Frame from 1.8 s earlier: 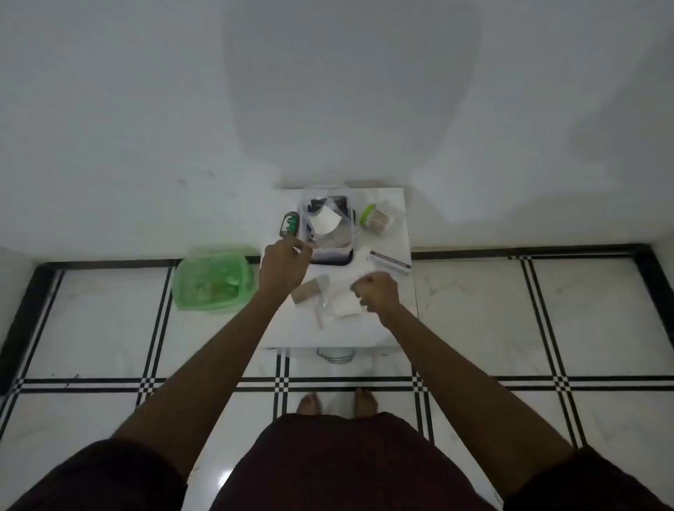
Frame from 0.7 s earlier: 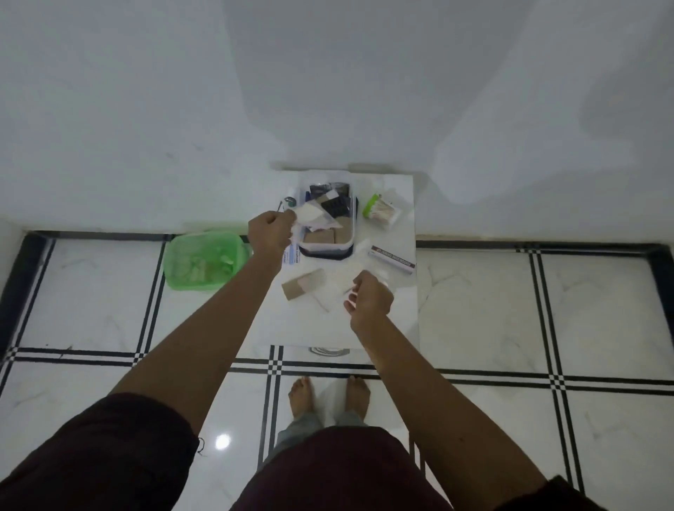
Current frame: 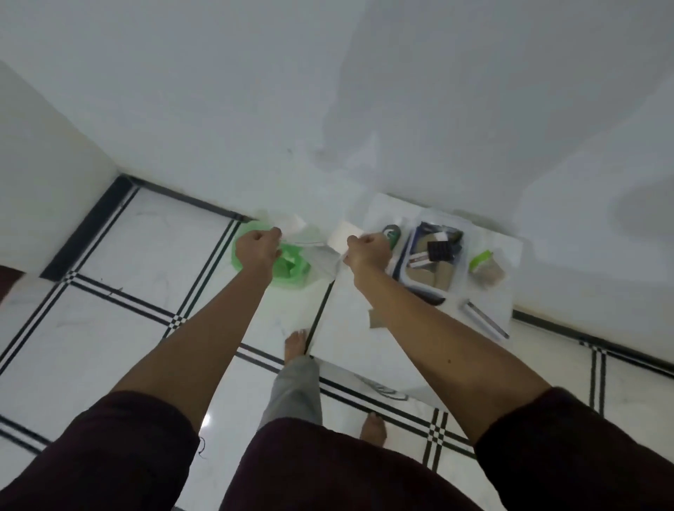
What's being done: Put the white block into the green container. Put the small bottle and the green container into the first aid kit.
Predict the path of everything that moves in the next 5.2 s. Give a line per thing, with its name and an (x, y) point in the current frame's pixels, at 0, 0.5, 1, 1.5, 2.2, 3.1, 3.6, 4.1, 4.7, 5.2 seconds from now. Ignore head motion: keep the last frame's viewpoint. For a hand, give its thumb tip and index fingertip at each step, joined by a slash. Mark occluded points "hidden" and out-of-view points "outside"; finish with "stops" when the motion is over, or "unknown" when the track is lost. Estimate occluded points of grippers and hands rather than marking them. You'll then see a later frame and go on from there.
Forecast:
white gauze block in clear wrapper: (290, 224) (253, 224) (264, 229) hidden hidden hidden hidden hidden hidden hidden
white gauze block in clear wrapper: (343, 237) (295, 250) (282, 259) stops
small bottle with green label: (391, 236) (391, 236) (391, 236) (391, 236) (391, 236) (392, 232) (420, 241) (441, 255) (453, 247) (453, 247)
cotton swab container with green lid: (485, 269) (485, 269) (485, 269) (485, 269) (485, 269) (490, 254) (449, 222) (449, 230) stops
slim white and red paper box: (484, 320) (484, 320) (484, 320) (484, 320) (484, 320) (484, 320) (484, 320) (484, 320) (484, 320) (467, 315)
left hand: (279, 235)/(277, 240) (248, 230)/(245, 232) (267, 238)/(265, 238) (369, 214)/(367, 203) (393, 236)/(389, 224) (390, 246)/(386, 234) (406, 250)/(419, 233) (425, 270)/(431, 257) (402, 299)/(395, 285) (383, 323)/(380, 311)
right hand: (353, 242)/(358, 242) (288, 233)/(289, 230) (283, 242)/(285, 241) (386, 225)/(385, 215) (489, 269)/(495, 251) (478, 266)/(498, 252) (447, 234)/(455, 215) (459, 241)/(456, 232) (478, 310)/(483, 295) (480, 327)/(477, 307)

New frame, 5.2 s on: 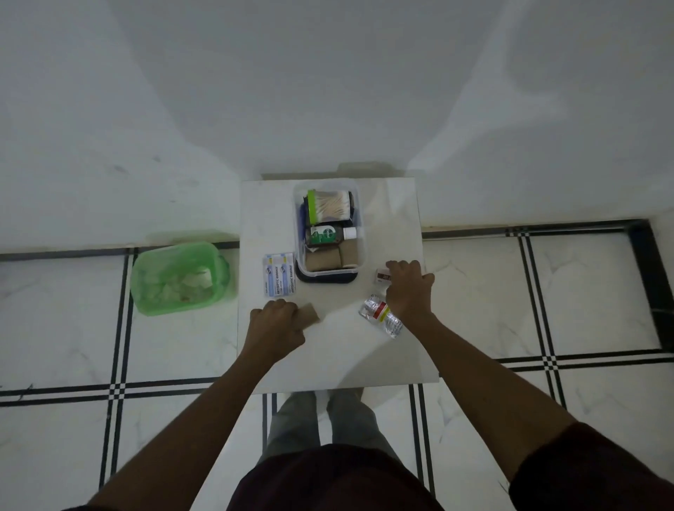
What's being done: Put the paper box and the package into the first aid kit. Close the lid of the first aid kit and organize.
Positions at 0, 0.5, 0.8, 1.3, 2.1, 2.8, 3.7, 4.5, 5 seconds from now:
brown bandage roll: (303, 317) (334, 251) (328, 260) (328, 260) (328, 260) (328, 260) hidden hidden hidden
slim white and red paper box: (385, 277) (380, 224) (328, 228) (321, 241) (331, 241) (331, 241) hidden hidden hidden
blue and white plaster strip pack: (279, 274) (280, 275) (280, 275) (281, 276) (282, 275) (258, 245) (330, 225) (294, 255) (294, 255)
silver blister pack with red stripe: (380, 316) (380, 316) (380, 316) (380, 316) (371, 311) (359, 205) (306, 260) stops
dark first aid kit lid: (326, 278) (326, 278) (326, 278) (326, 278) (326, 278) (326, 278) (326, 278) (341, 242) (360, 242)
clear plastic first aid box: (329, 230) (329, 230) (329, 230) (329, 230) (329, 230) (329, 230) (329, 230) (296, 241) (325, 256)
left hand: (299, 330)/(294, 316) (324, 258)/(325, 242) (318, 260)/(323, 257) (285, 298)/(279, 260) (290, 301)/(271, 255) (256, 237)/(250, 237) (323, 267)/(321, 255) (260, 262)/(266, 259) (294, 272)/(298, 268)
right hand: (397, 290)/(390, 269) (376, 232)/(379, 211) (328, 235)/(329, 231) (332, 237)/(325, 227) (373, 306)/(380, 295) (373, 215)/(375, 214) (352, 279)/(353, 274) (353, 274)/(360, 280) (351, 255)/(355, 237)

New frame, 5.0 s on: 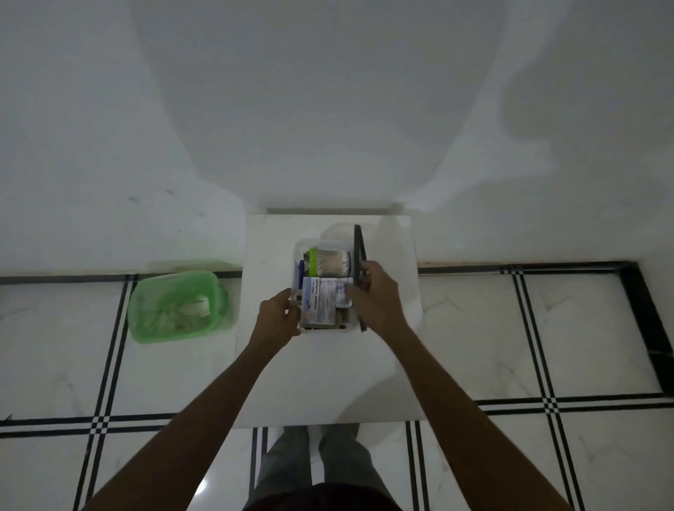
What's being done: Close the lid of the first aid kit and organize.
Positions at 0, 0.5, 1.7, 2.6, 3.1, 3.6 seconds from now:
dark first aid kit lid: (359, 274) (333, 286) (323, 285) stops
left hand: (294, 301)/(298, 298) (304, 299)/(301, 303) (296, 324)/(290, 322) (288, 266)/(295, 282) (318, 264)/(302, 243) (306, 271)/(292, 243)
right hand: (350, 286)/(354, 270) (348, 301)/(355, 290) (354, 317)/(368, 309) (355, 260)/(350, 277) (324, 268)/(340, 241) (336, 272)/(348, 247)

